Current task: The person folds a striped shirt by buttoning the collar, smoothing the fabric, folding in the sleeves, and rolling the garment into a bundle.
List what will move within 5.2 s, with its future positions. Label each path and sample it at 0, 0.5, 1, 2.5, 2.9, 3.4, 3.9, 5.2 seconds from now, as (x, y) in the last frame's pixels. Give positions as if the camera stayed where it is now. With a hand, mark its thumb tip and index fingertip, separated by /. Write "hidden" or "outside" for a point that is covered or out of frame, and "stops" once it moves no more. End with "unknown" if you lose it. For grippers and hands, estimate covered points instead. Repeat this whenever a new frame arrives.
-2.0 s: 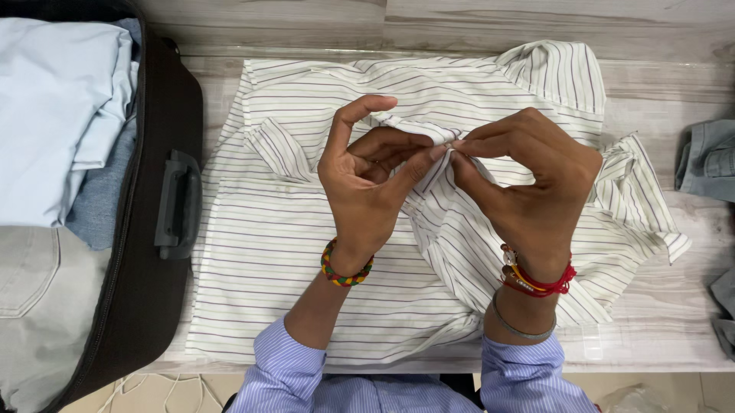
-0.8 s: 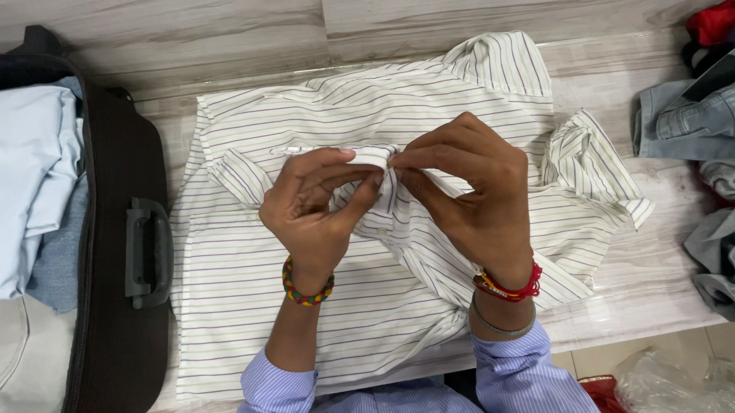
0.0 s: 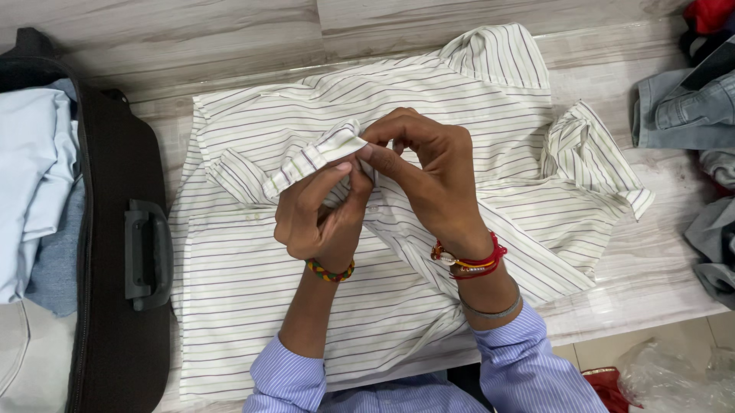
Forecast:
left hand: (355, 159)/(339, 166) (338, 161)/(333, 170) (355, 160)/(342, 157) (346, 148)/(323, 115) (340, 143)/(334, 129) (297, 127)/(286, 113) (275, 123)/(285, 112) (331, 159)/(329, 141)
right hand: (365, 152)/(362, 146) (343, 161)/(342, 155) (360, 149)/(349, 153) (402, 163)/(389, 143) (408, 128)/(391, 130) (333, 217)/(363, 203) (316, 190)/(329, 157) (355, 159)/(352, 144)

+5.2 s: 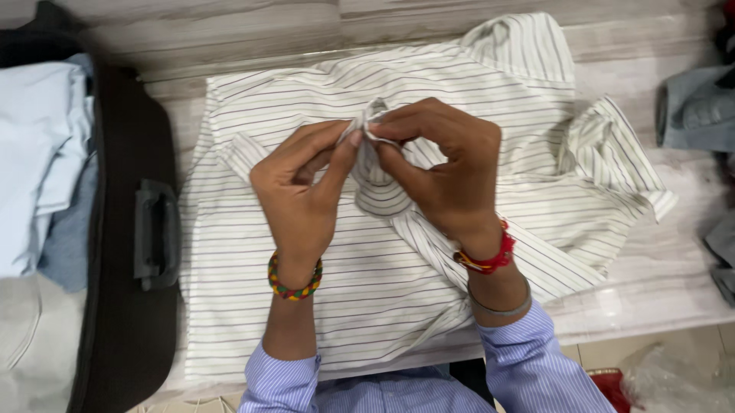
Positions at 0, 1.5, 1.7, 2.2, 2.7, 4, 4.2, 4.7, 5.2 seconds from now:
white striped shirt: (390, 201) (377, 203) (379, 202) (387, 202) (398, 193) (421, 189) (425, 190) (408, 205) (410, 199)
left hand: (354, 141)/(353, 122) (355, 130)/(353, 111) (357, 133)/(358, 116) (368, 144)/(366, 118) (368, 140)/(360, 121) (353, 124)/(344, 118) (361, 124)/(351, 118) (322, 109)/(320, 102) (223, 196)/(228, 189)
right hand: (379, 142)/(377, 126) (368, 127)/(375, 120) (374, 124)/(380, 119) (374, 133)/(380, 125) (374, 131)/(372, 109) (375, 140)/(371, 121) (375, 126)/(375, 114) (371, 159)/(363, 119) (502, 258)/(515, 205)

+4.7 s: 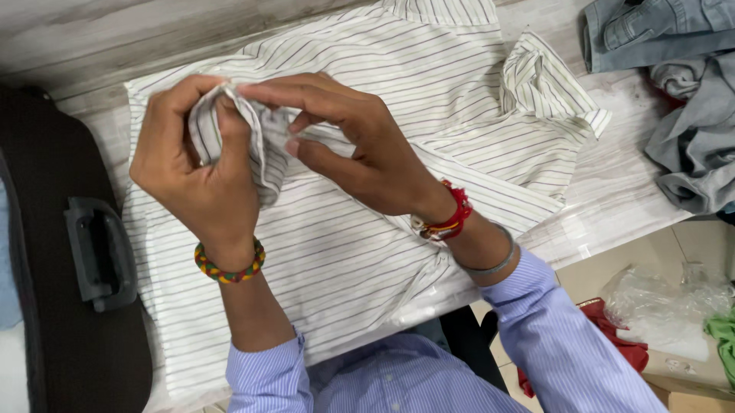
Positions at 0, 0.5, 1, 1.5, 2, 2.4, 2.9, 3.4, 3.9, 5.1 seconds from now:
white striped shirt: (345, 184) (358, 179) (351, 171) (337, 189) (348, 180) (348, 189) (342, 181) (331, 165) (337, 146) (332, 156)
left hand: (227, 99)/(221, 92) (150, 215)/(152, 207) (389, 311)/(386, 300) (331, 292)/(309, 252) (316, 269)/(281, 223) (296, 232)/(293, 226) (282, 234)/(272, 210) (259, 201)/(230, 185) (240, 191)/(229, 187) (230, 194)/(223, 191)
right hand: (290, 143)/(265, 100) (463, 219)/(466, 164) (523, 180)/(518, 183) (484, 214)/(478, 189) (453, 225)/(446, 188) (438, 303)/(407, 301) (377, 199)/(365, 181) (343, 169)/(336, 145) (349, 137)/(354, 118) (351, 146)/(355, 136)

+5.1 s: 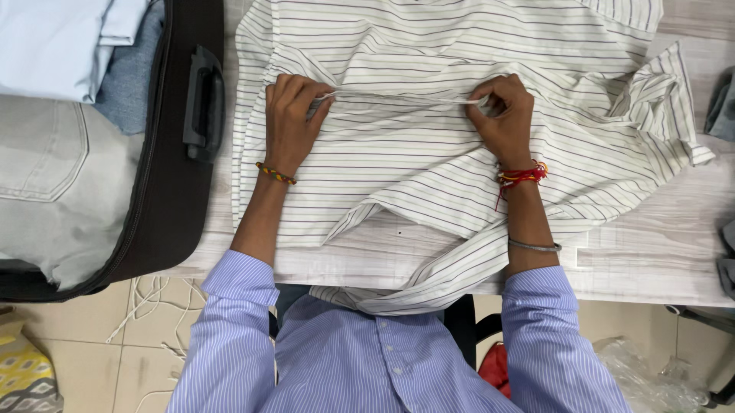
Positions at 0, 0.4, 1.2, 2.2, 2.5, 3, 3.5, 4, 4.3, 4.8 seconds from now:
white striped shirt: (442, 109) (439, 108) (445, 96) (449, 122) (453, 135) (440, 133) (454, 147) (441, 145) (442, 137) (439, 137)
left hand: (332, 101)/(328, 95) (329, 113)/(326, 111) (314, 86)/(296, 76) (337, 159)/(313, 115) (364, 185)/(341, 131) (475, 338)/(481, 314) (394, 132)/(401, 76) (480, 275)/(506, 250) (483, 262)/(483, 266) (526, 289)/(510, 285)
right hand: (461, 110)/(471, 101) (478, 103)/(480, 105) (484, 85)/(479, 80) (545, 218)/(570, 184) (515, 296)/(523, 246) (599, 302)/(601, 284) (570, 245)/(582, 208) (570, 222)/(581, 209) (596, 224)/(609, 225) (606, 229)/(604, 235)

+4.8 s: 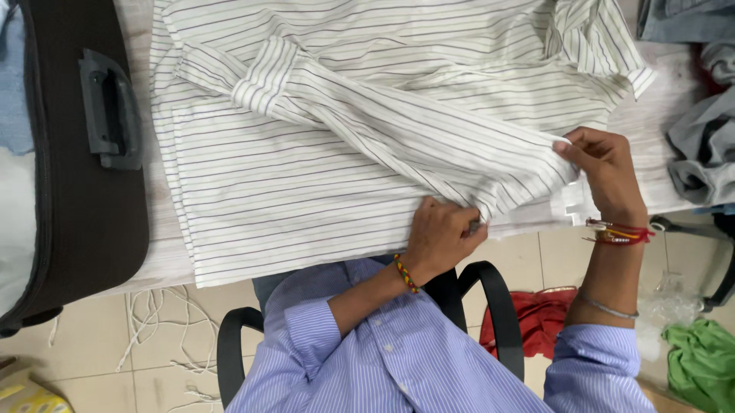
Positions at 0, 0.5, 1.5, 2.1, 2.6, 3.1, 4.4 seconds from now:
white striped shirt: (373, 98) (369, 103) (376, 102) (358, 105) (359, 110) (358, 115) (362, 119)
left hand: (487, 227)/(473, 228) (393, 179)/(383, 183) (323, 172)/(284, 129) (325, 134)/(313, 102) (318, 143)/(319, 138) (347, 165)/(342, 150) (383, 156)/(370, 99)
right hand: (551, 151)/(552, 159) (415, 120)/(413, 88) (430, 66)/(433, 13) (362, 199)/(343, 182) (326, 157)/(313, 126) (311, 152)/(305, 136) (435, 126)/(437, 114)

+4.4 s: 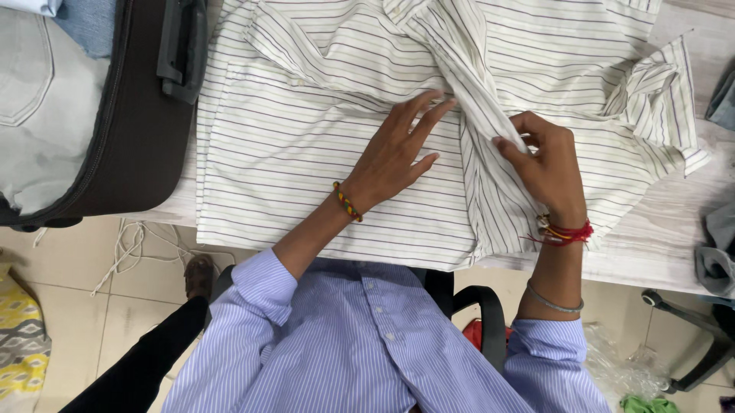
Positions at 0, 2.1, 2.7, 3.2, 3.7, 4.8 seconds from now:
white striped shirt: (425, 115) (423, 112) (447, 112) (445, 112) (437, 119) (439, 114)
right hand: (498, 144)/(503, 133) (545, 232)/(565, 209) (515, 177)/(538, 132) (582, 143)/(601, 107) outside outside

